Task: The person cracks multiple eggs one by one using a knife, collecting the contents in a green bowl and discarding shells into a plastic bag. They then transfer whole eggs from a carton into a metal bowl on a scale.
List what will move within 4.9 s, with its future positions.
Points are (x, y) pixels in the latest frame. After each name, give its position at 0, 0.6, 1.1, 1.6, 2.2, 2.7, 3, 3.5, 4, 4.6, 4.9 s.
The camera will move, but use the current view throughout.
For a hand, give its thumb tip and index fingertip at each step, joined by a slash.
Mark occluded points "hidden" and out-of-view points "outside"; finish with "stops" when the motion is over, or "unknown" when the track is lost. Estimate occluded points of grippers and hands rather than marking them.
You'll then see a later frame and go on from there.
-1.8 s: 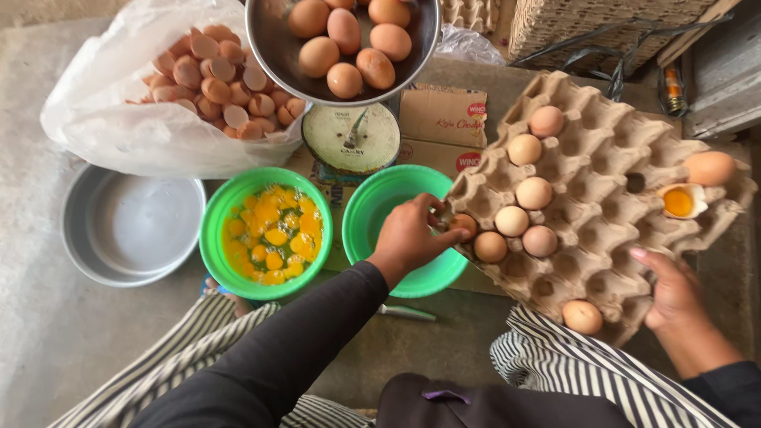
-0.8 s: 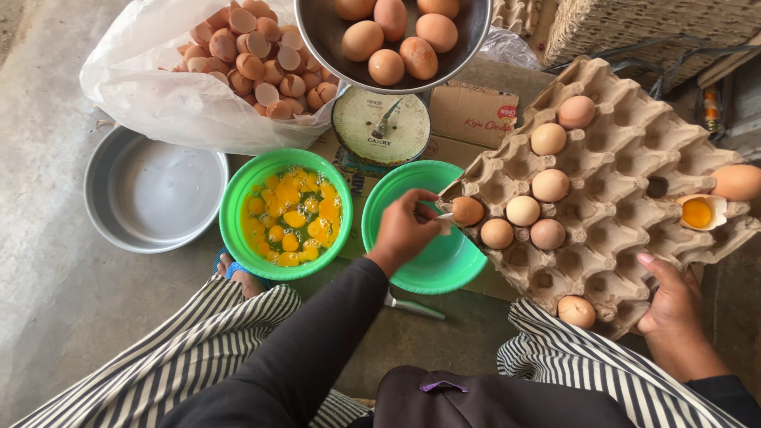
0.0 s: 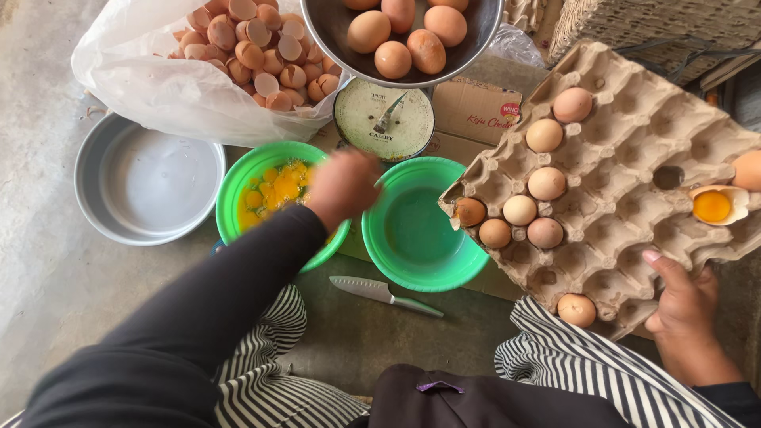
cardboard egg tray: (609, 190) (595, 175) (601, 167) (603, 170) (606, 157) (607, 153) (608, 153) (608, 152) (609, 153) (618, 150) (604, 172)
pale cream egg: (543, 134) (514, 119) (516, 115) (513, 116) (513, 108) (512, 103) (512, 103) (512, 102) (511, 105) (520, 100) (529, 100)
pinkish brown egg: (572, 105) (539, 85) (541, 76) (536, 79) (536, 68) (534, 64) (534, 63) (533, 63) (532, 64) (544, 59) (553, 66)
light brown eggshell half: (575, 309) (568, 295) (576, 294) (574, 294) (580, 286) (584, 283) (584, 282) (585, 282) (588, 283) (590, 282) (579, 286)
left hand: (376, 179)/(371, 172) (561, 312)/(539, 202) (563, 316)/(543, 200) (560, 317)/(538, 201) (564, 308)/(541, 193) (566, 306)/(541, 189) (567, 305)/(542, 189) (568, 305)/(541, 187) (570, 307)/(541, 189) (574, 305)/(541, 187) (589, 265)/(555, 170)
right hand: (650, 255)/(663, 236) (641, 228)/(662, 199) (651, 225)/(693, 192) (649, 222)/(676, 197) (653, 215)/(684, 186) (657, 207)/(691, 182) (656, 207)/(692, 181) (656, 207)/(685, 181) (659, 207)/(692, 179) (662, 207)/(692, 173) (652, 216)/(654, 199)

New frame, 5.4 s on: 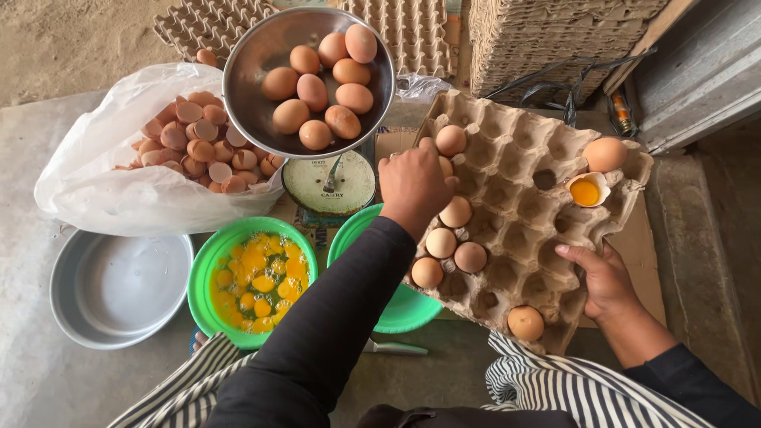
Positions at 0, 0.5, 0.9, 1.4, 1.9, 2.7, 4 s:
cardboard egg tray: (523, 214) (528, 207) (525, 204) (511, 214) (506, 219) (512, 207) (513, 184)
pale cream egg: (444, 168) (338, 65) (329, 77) (328, 101) stops
pinkish brown egg: (451, 140) (468, 125) (470, 121) (457, 133) (451, 142) (282, 65) (284, 101)
light brown eggshell half: (526, 322) (535, 324) (537, 324) (526, 327) (526, 333) (530, 326) (593, 210)
left hand: (454, 179)/(429, 160) (359, 71)/(329, 53) (346, 78)/(319, 43) (450, 124)/(458, 116) (443, 152)/(461, 128) (294, 68)/(275, 23) (480, 180)/(469, 177)
right hand: (563, 251)/(560, 225) (581, 250)/(575, 222) (582, 246)/(572, 218) (564, 249)/(554, 222) (564, 257)/(557, 230) (577, 250)/(560, 227) (560, 173)/(572, 160)

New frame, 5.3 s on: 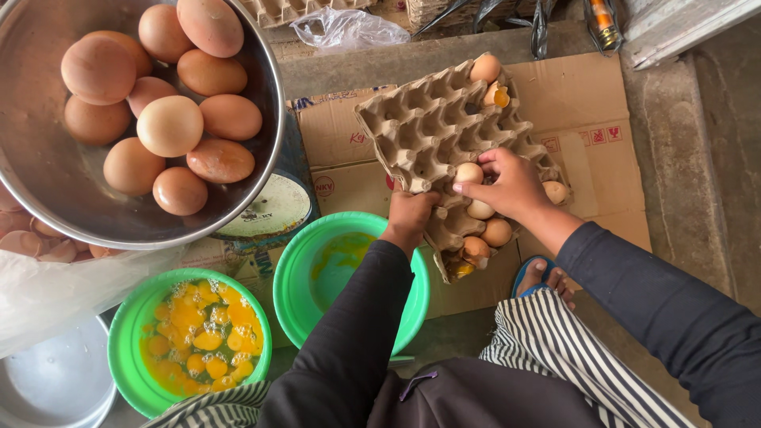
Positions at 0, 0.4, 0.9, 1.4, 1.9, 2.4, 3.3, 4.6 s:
cardboard egg tray: (464, 160) (451, 154) (446, 159) (444, 160) (445, 160) (443, 160) (440, 159) (446, 155)
light brown eggshell half: (554, 191) hidden hidden hidden hidden hidden (536, 166) (545, 179)
left hand: (439, 197)/(425, 167) (435, 193)/(418, 162) (431, 194)/(416, 167) (429, 194)/(412, 169) (431, 195)/(414, 169) (429, 195)/(407, 168) (430, 193)/(407, 166) (438, 192)/(418, 165)
right hand: (460, 189)/(480, 161) (506, 206)/(489, 175) (504, 204)/(489, 183) (500, 201)/(485, 180) (500, 201)/(486, 181) (496, 203)/(482, 175) (466, 210)/(484, 193) (450, 186)/(475, 174)

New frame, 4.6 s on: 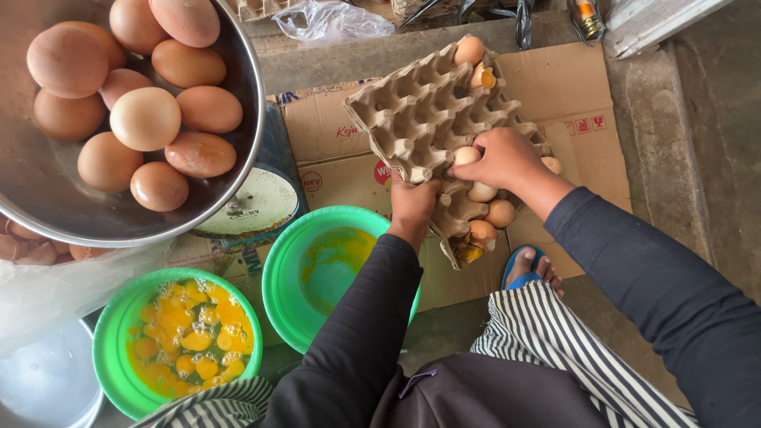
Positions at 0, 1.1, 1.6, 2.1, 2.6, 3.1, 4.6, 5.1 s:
light brown eggshell half: (549, 166) hidden (539, 183) hidden hidden hidden (522, 166) (531, 157)
left hand: (439, 181)/(418, 152) (437, 187)/(416, 159) (421, 185)/(380, 177) (442, 191)/(379, 180) (439, 205)/(390, 177) (452, 225)/(421, 202) (450, 230)/(411, 208) (451, 228)/(410, 205)
right hand: (452, 174)/(478, 161) (467, 166)/(476, 152) (512, 158)/(513, 139) (491, 196)/(478, 180) (492, 191)/(480, 173) (483, 184)/(470, 168) (515, 175)/(528, 156) (528, 164)/(534, 148)

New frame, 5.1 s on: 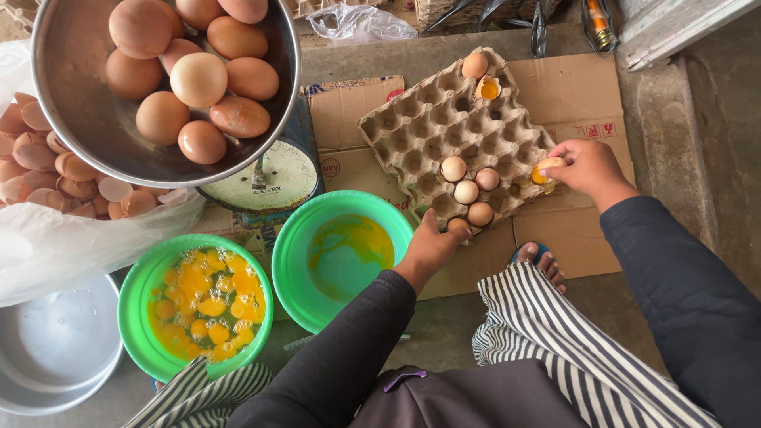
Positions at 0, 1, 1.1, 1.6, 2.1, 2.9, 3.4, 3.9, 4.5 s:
cardboard egg tray: (460, 140) (453, 163) (453, 163) (453, 163) (453, 163) (458, 155) (473, 133) (479, 99) (434, 111)
light brown eggshell half: (551, 165) (557, 127) (550, 118) (266, 161) hidden hidden hidden hidden hidden
left hand: (467, 231)/(428, 209) (440, 206)/(412, 188) (415, 186)/(400, 170) (369, 191)/(363, 178) (391, 175)/(388, 159) (420, 158)/(365, 156) (422, 84)/(409, 70) outside outside
right hand: (547, 172)/(553, 156) (568, 125)/(562, 121) (562, 116)/(552, 114) (278, 143)/(271, 129) (347, 48)/(325, 21) (534, 162)/(536, 165) (550, 188)/(549, 179) (484, 233)/(480, 208) (403, 272)/(400, 271)

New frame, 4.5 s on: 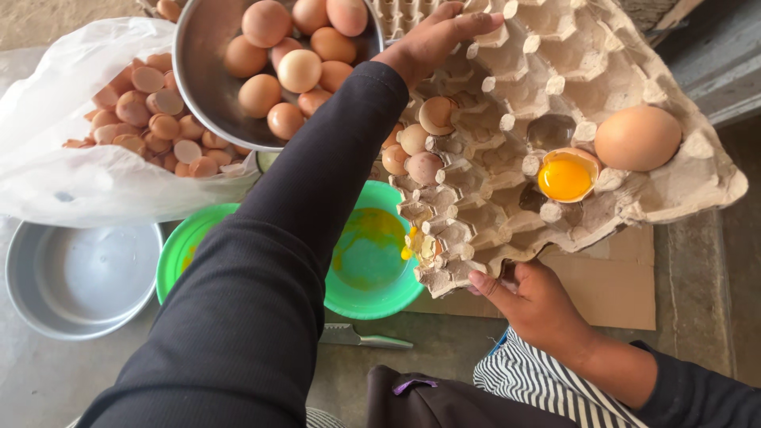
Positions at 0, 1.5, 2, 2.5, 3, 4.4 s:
cardboard egg tray: (535, 137) (513, 159) (510, 165) (538, 145) (524, 163) (528, 186)
left hand: (493, 23)/(474, 8) (498, 57)/(460, 57) (488, 77)/(446, 51) (478, 88)/(456, 95) (467, 179)/(463, 144) (440, 210)/(447, 157)
right hand: (477, 277)/(469, 281) (495, 274)/(485, 278) (544, 269)/(531, 261) (638, 219)/(620, 205) (627, 190)/(614, 180) (632, 59)/(649, 55)

